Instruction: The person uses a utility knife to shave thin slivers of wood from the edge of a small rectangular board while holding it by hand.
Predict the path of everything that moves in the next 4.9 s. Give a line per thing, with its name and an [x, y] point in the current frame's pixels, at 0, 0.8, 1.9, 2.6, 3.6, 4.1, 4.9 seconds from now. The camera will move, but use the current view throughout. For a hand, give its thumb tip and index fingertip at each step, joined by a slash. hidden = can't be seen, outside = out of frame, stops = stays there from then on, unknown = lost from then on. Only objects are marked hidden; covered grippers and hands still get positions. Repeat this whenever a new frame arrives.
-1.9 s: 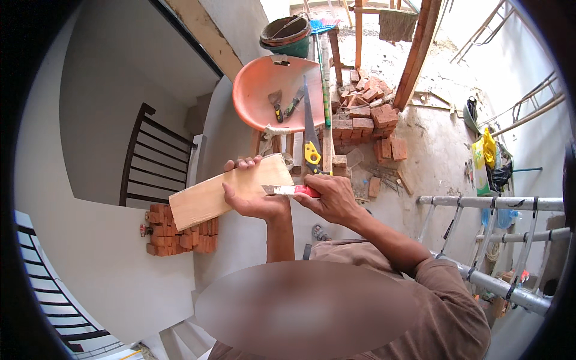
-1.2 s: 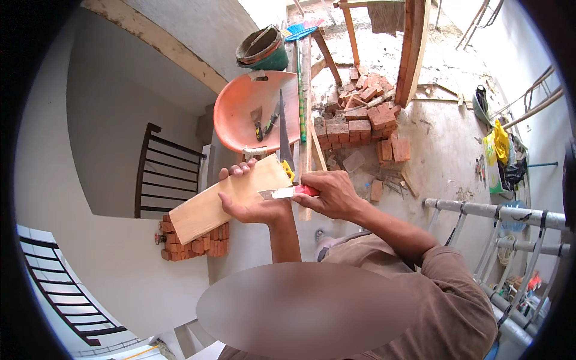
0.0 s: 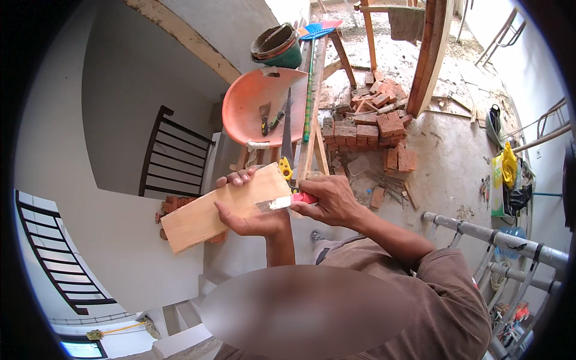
small rectangular wooden board: [227, 207] [231, 207] [242, 202] [231, 220] [251, 195] [287, 220] [295, 250]
red utility knife: [298, 199] [318, 193] [324, 178] [303, 184] [307, 170] [319, 175] [332, 204]
left hand: [216, 202]/[228, 182] [223, 200]/[235, 182] [237, 200]/[250, 182] [236, 211]/[234, 191] [237, 193]/[245, 178] [297, 214]/[290, 193] [304, 230]/[317, 218]
right hand: [294, 207]/[314, 196] [313, 194]/[327, 191] [316, 185]/[331, 183] [300, 186]/[310, 189] [290, 176]/[293, 190] [303, 178]/[312, 192] [328, 210]/[344, 198]

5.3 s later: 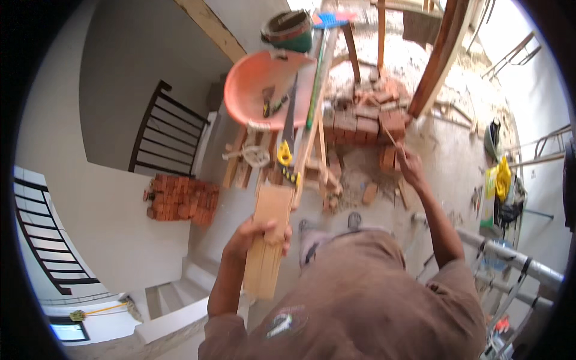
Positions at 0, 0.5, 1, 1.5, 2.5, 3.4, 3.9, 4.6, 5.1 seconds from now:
small rectangular wooden board: [268, 242] [288, 234] [295, 225] [277, 176] [234, 184] [224, 189] [229, 195] [240, 195] [225, 208]
red utility knife: [399, 149] [328, 184] [355, 158] [352, 173] [308, 182] [349, 165] [307, 186] [310, 183] [338, 151]
left hand: [273, 222]/[291, 209] [297, 209]/[315, 200] [306, 202]/[319, 197] [289, 172]/[291, 149] [230, 170]/[241, 158] [214, 178]/[225, 166] [227, 180]/[239, 170] [229, 183]/[245, 175] [216, 197]/[231, 186]
right hand: [395, 153]/[392, 158] [323, 190]/[339, 183] [338, 161]/[340, 174] [333, 172]/[335, 178] [303, 187]/[324, 180] [338, 160]/[347, 165] [302, 192]/[319, 185] [305, 182]/[319, 180] [335, 150]/[334, 154]

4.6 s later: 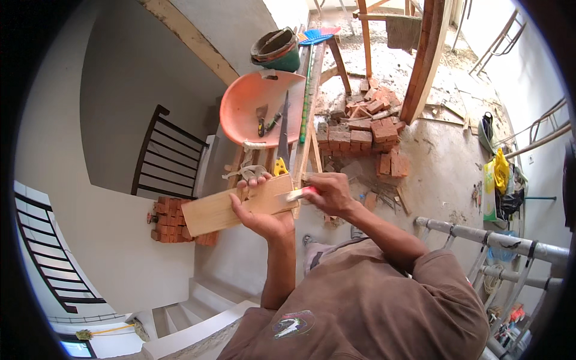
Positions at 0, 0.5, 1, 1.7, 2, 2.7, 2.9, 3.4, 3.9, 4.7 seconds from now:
small rectangular wooden board: [240, 204] [227, 216] [246, 205] [250, 202] [293, 220] [286, 220] [288, 224] [292, 218] [299, 220] [272, 209]
red utility knife: [307, 192] [334, 160] [317, 180] [341, 159] [315, 160] [309, 224] [312, 215] [314, 215] [327, 179] [337, 174]
left hand: [230, 193]/[245, 186] [218, 207]/[232, 196] [233, 196]/[244, 189] [247, 203]/[266, 197] [298, 224]/[317, 233] [277, 216]/[285, 211] [278, 216]/[286, 210] [280, 215]/[286, 207] [292, 213]/[299, 206] [267, 217]/[279, 208]
right hand: [303, 191]/[316, 189] [330, 159]/[330, 163] [308, 179]/[319, 186] [328, 161]/[332, 169] [297, 171]/[298, 175] [308, 227]/[322, 221] [309, 216]/[326, 212] [312, 220]/[325, 212] [322, 181]/[333, 179] [319, 170]/[323, 178]

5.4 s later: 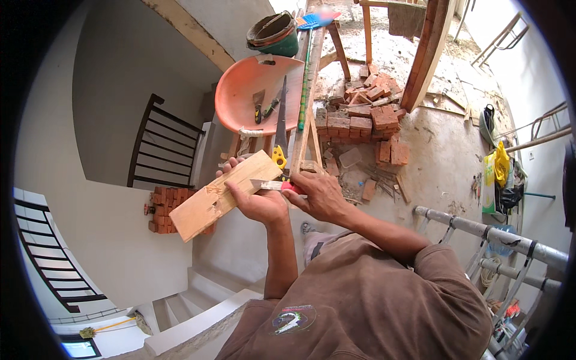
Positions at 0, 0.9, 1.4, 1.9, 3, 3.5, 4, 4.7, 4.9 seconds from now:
small rectangular wooden board: [225, 195] [213, 201] [213, 201] [203, 206] [223, 194] [220, 197] [231, 188] [230, 191] [227, 196]
red utility knife: [287, 187] [282, 193] [282, 191] [319, 163] [290, 191] [315, 163] [304, 171] [305, 166] [328, 151]
left hand: [226, 180]/[221, 169] [202, 192]/[206, 179] [201, 193]/[205, 177] [185, 200]/[191, 184] [211, 186]/[218, 172] [208, 188]/[214, 175] [222, 177]/[231, 163] [220, 181]/[228, 166] [216, 187]/[224, 172]
right hand: [287, 193]/[299, 186] [279, 201]/[296, 190] [279, 198]/[295, 188] [316, 162]/[322, 169] [294, 185]/[301, 186] [313, 154]/[314, 162] [306, 162]/[308, 171] [308, 155]/[307, 165] [327, 145]/[326, 158]

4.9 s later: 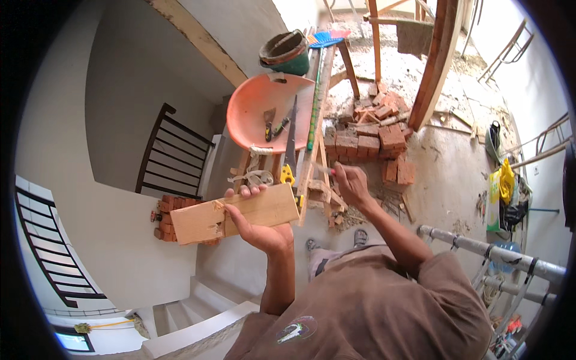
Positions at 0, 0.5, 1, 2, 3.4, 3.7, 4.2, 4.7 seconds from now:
small rectangular wooden board: [236, 213] [282, 203] [290, 205] [293, 199] [323, 206] [325, 207] [319, 213] [301, 240]
red utility knife: [333, 172] [352, 167] [307, 196] [357, 155] [369, 173] [364, 171] [349, 182] [327, 193]
left hand: [226, 205]/[234, 190] [219, 241]/[243, 204] [278, 223]/[285, 213] [282, 223]/[287, 211] [309, 245]/[315, 219] [323, 251]/[312, 210] [319, 222]/[302, 196] [297, 244]/[291, 229]
right hand: [332, 166]/[332, 178] [333, 174]/[335, 178] [306, 194]/[320, 195] [353, 158]/[360, 166] [357, 164]/[351, 173] [344, 174]/[345, 179] [334, 182]/[336, 192] [325, 196]/[331, 196]

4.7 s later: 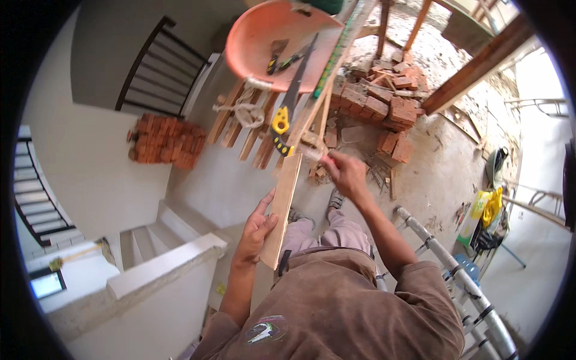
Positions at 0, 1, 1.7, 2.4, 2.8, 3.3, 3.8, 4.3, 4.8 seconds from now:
small rectangular wooden board: [283, 208] [212, 325] [226, 334] outside outside outside [244, 359] [238, 345] [231, 335]
red utility knife: [325, 159] [211, 317] [211, 329] [207, 350] outside [218, 358] [222, 356] [227, 336] [237, 328]
left hand: [277, 214]/[274, 191] [213, 334]/[205, 328] [228, 340]/[227, 334] outside outside outside/[246, 358] outside/[243, 356] [241, 346]/[236, 342] [235, 336]/[231, 331]
right hand: [322, 162]/[328, 164] [215, 327]/[220, 322] [216, 334]/[216, 330] [208, 350]/[207, 349] outside [216, 359]/[219, 358] [221, 357]/[223, 356] [228, 337]/[227, 334] [237, 327]/[235, 324]

